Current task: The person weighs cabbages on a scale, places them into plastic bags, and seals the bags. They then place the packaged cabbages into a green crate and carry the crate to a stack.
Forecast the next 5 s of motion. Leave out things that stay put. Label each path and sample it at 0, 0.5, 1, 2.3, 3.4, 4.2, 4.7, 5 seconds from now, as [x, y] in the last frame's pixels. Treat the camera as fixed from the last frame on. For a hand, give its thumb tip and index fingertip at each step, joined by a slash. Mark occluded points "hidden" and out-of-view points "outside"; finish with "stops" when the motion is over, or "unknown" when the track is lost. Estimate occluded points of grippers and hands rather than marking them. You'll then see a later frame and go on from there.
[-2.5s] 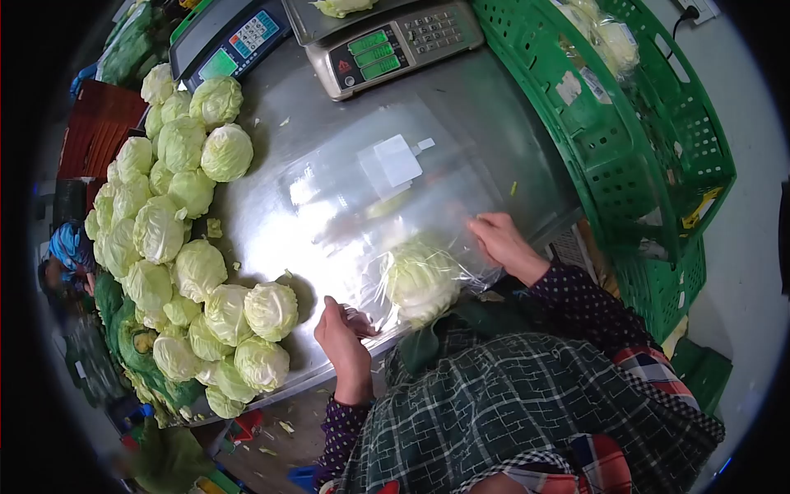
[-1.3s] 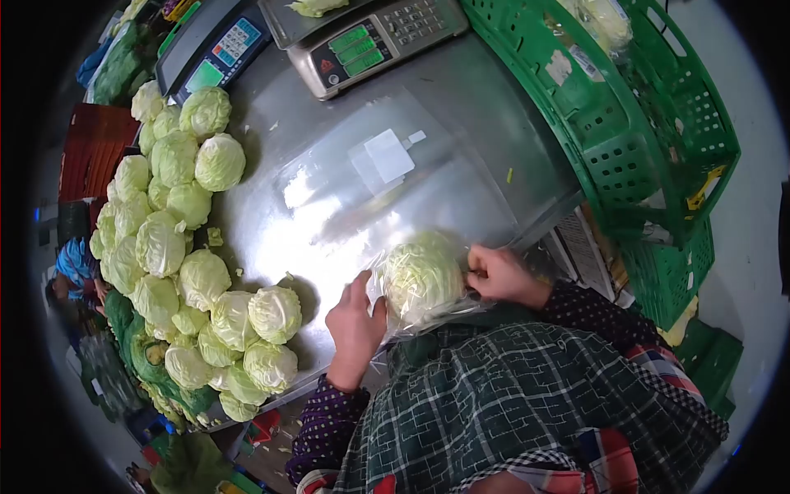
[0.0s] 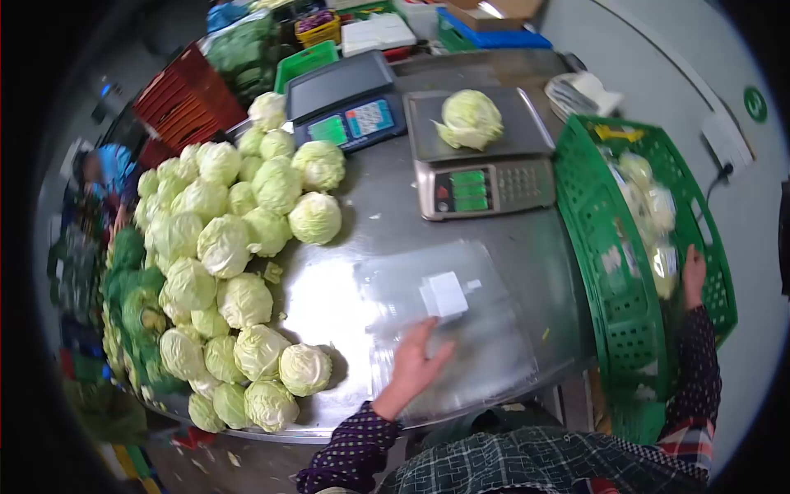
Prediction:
pale green cabbage: [470, 120] [470, 120] [470, 120] [504, 354] [505, 392] [513, 375] stops
pale green cabbage: [316, 219] [316, 216] [393, 214] [539, 126] stops
clear plastic bag: hidden hidden hidden [438, 311] [469, 343] [483, 349] [480, 345] [476, 352]
left hand: [444, 347]/[428, 323] [302, 214]/[290, 221] [387, 249]/[360, 215] [447, 355]/[442, 329] [458, 383]/[474, 373] [475, 392]/[507, 352] [483, 374]/[497, 361] [494, 391]/[500, 381]
right hand: [681, 247]/[680, 255] [345, 211]/[361, 201] [432, 191]/[399, 198] [527, 324]/[496, 319] [537, 360]/[501, 364] [531, 376]/[537, 342] [524, 381]/[523, 351] [524, 375]/[531, 349]

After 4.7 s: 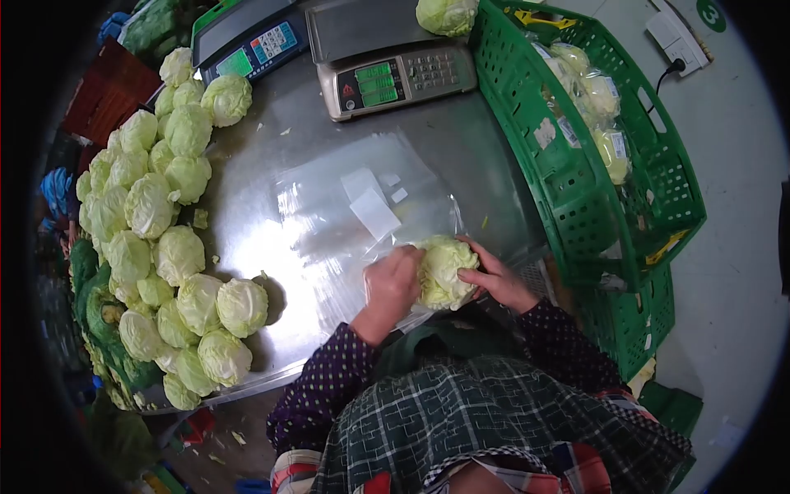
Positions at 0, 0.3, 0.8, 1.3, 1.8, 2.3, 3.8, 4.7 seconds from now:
pale green cabbage: [446, 273] [449, 270] [454, 275] [440, 257] [447, 264] [435, 271] [318, 424] [357, 344]
clear plastic bag: [401, 237] [398, 244] [403, 232] [400, 219] [408, 248] [403, 246] [320, 392] [377, 328]
left hand: [412, 270]/[423, 252] [427, 289]/[431, 276] [421, 292]/[442, 247] [460, 295]/[471, 256] [451, 316]/[464, 292] [417, 312]/[410, 304] [218, 493]/[208, 469] [338, 391]/[333, 387]
right hand: [462, 274]/[459, 242] [461, 267]/[467, 239] [466, 274]/[475, 233] [473, 245]/[467, 259] [484, 228]/[492, 237] [481, 218]/[478, 218] [429, 232]/[439, 226] [492, 305]/[500, 295]

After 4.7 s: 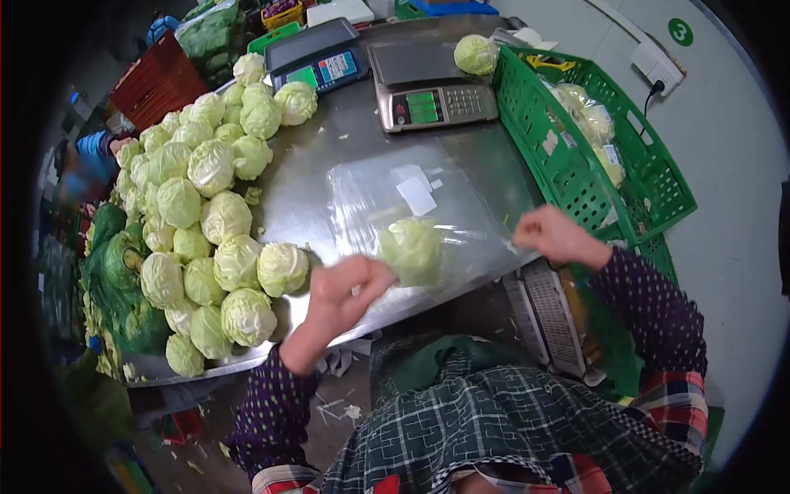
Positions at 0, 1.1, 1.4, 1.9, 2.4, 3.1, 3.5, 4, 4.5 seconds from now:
pale green cabbage: [411, 251] [457, 260] [450, 257] [436, 248] [421, 270] [651, 133] [632, 155] stops
clear plastic bag: [426, 247] [473, 295] [447, 283] [433, 253] [415, 273] [651, 129] [632, 154] stops
left hand: [391, 281]/[386, 280] [423, 375]/[428, 321] [429, 310]/[420, 295] [365, 240]/[380, 252] [395, 290]/[377, 272] [568, 174]/[569, 175] [450, 217]/[440, 212] [435, 249]/[423, 232] [443, 268]/[434, 236]
right hand: [517, 239]/[523, 237] [582, 361]/[577, 351] [484, 289]/[481, 275] [486, 244]/[489, 232] [439, 245]/[432, 235] [679, 138]/[652, 129] [630, 114]/[642, 115] [453, 64]/[456, 37] [457, 73]/[462, 40]

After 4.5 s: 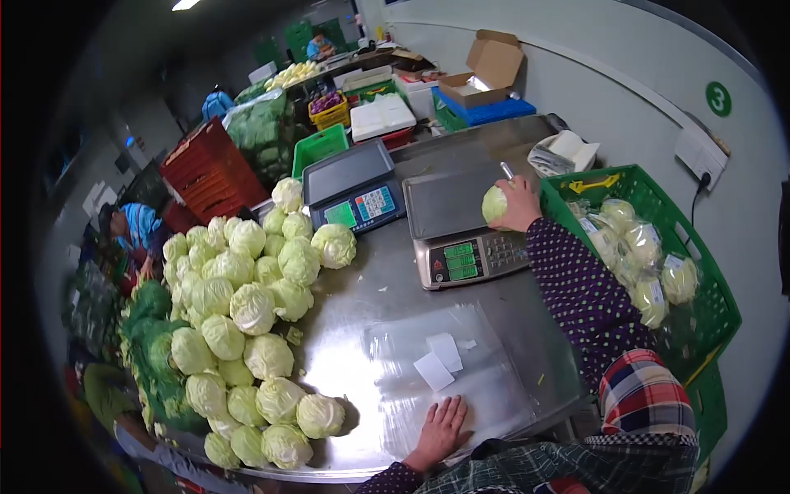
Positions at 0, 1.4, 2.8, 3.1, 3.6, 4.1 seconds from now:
pale green cabbage: [501, 206] [499, 419] [469, 426] [461, 432] [437, 428] [443, 420]
clear plastic bag: [442, 374] [459, 387] [445, 420] [442, 424] [440, 438] [449, 428]
left hand: [471, 431]/[465, 405] [453, 420]/[459, 413] [446, 465]/[447, 455] [433, 471]/[427, 470] [355, 461]/[359, 462] [357, 435]/[364, 436]
right hand: [495, 227]/[499, 185] [525, 397]/[501, 397] [474, 393]/[475, 395] [472, 395]/[478, 393] [476, 400]/[476, 394] [479, 389]/[484, 382]

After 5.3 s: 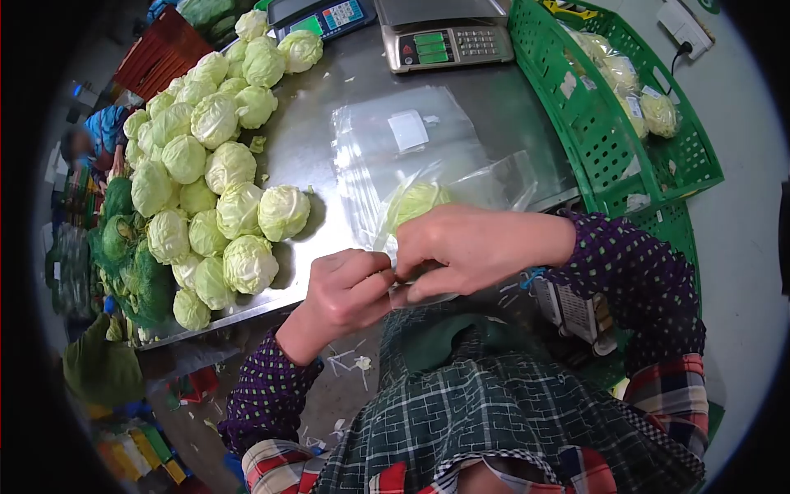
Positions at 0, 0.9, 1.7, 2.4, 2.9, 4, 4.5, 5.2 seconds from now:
pale green cabbage: [418, 207] [418, 207] [421, 208] [571, 94] hidden hidden hidden hidden
pale green cabbage: [241, 210] [241, 210] [241, 210] [241, 210] [241, 210] [280, 135] [529, 166] [473, 206]
clear plastic bag: [444, 212] [427, 206] [414, 187] [574, 64] hidden hidden hidden hidden
left hand: [402, 289]/[387, 282] [382, 285]/[333, 224] [351, 180]/[359, 198] [528, 105]/[546, 120] [338, 173]/[320, 166] [265, 169]/[235, 156] [418, 194]/[410, 167] [419, 186]/[424, 177]
right hand: [421, 296]/[420, 279] [577, 290]/[580, 284] [459, 155]/[463, 152] [597, 125]/[593, 104] [639, 145]/[633, 144] [312, 83]/[279, 115] [568, 141]/[517, 128] [510, 168]/[485, 169]

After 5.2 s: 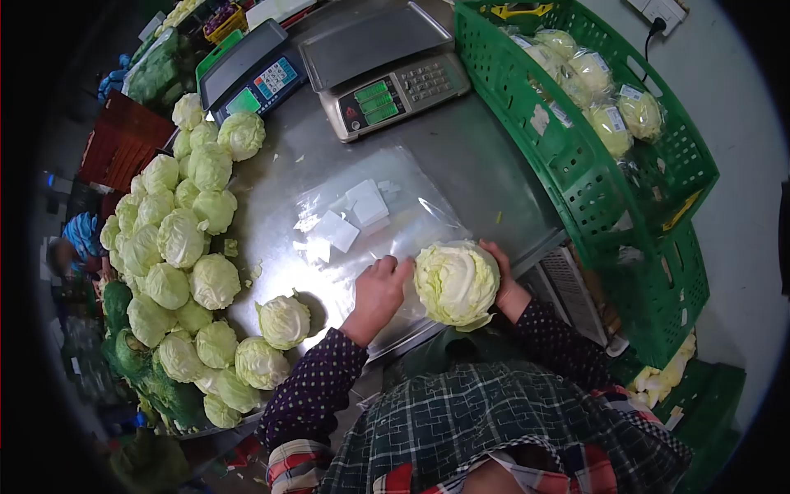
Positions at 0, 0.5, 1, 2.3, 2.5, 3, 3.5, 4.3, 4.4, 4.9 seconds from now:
pale green cabbage: [457, 284] [464, 284] [454, 274] [430, 256] [410, 255] [366, 267] [364, 273] [416, 325] stops
clear plastic bag: [377, 237] [366, 246] [397, 250] [391, 255] [386, 272] [351, 256] [356, 258] [439, 358] [443, 360] [445, 380]
left hand: [397, 281]/[401, 271] [400, 292]/[408, 241] [425, 291]/[446, 243] [399, 321]/[389, 315] [379, 350]/[358, 348] [238, 323]/[216, 329] [240, 304]/[236, 313] [420, 431]/[418, 431] [418, 430]/[418, 430] [402, 424]/[363, 398]
right hand: [488, 240]/[461, 246] [472, 230]/[440, 242] [468, 261]/[454, 227] [458, 217]/[454, 222] [450, 210]/[453, 211] [469, 109]/[475, 110] [427, 205]/[439, 209] [443, 440]/[442, 428] [445, 447]/[451, 434] [554, 343]/[554, 329]

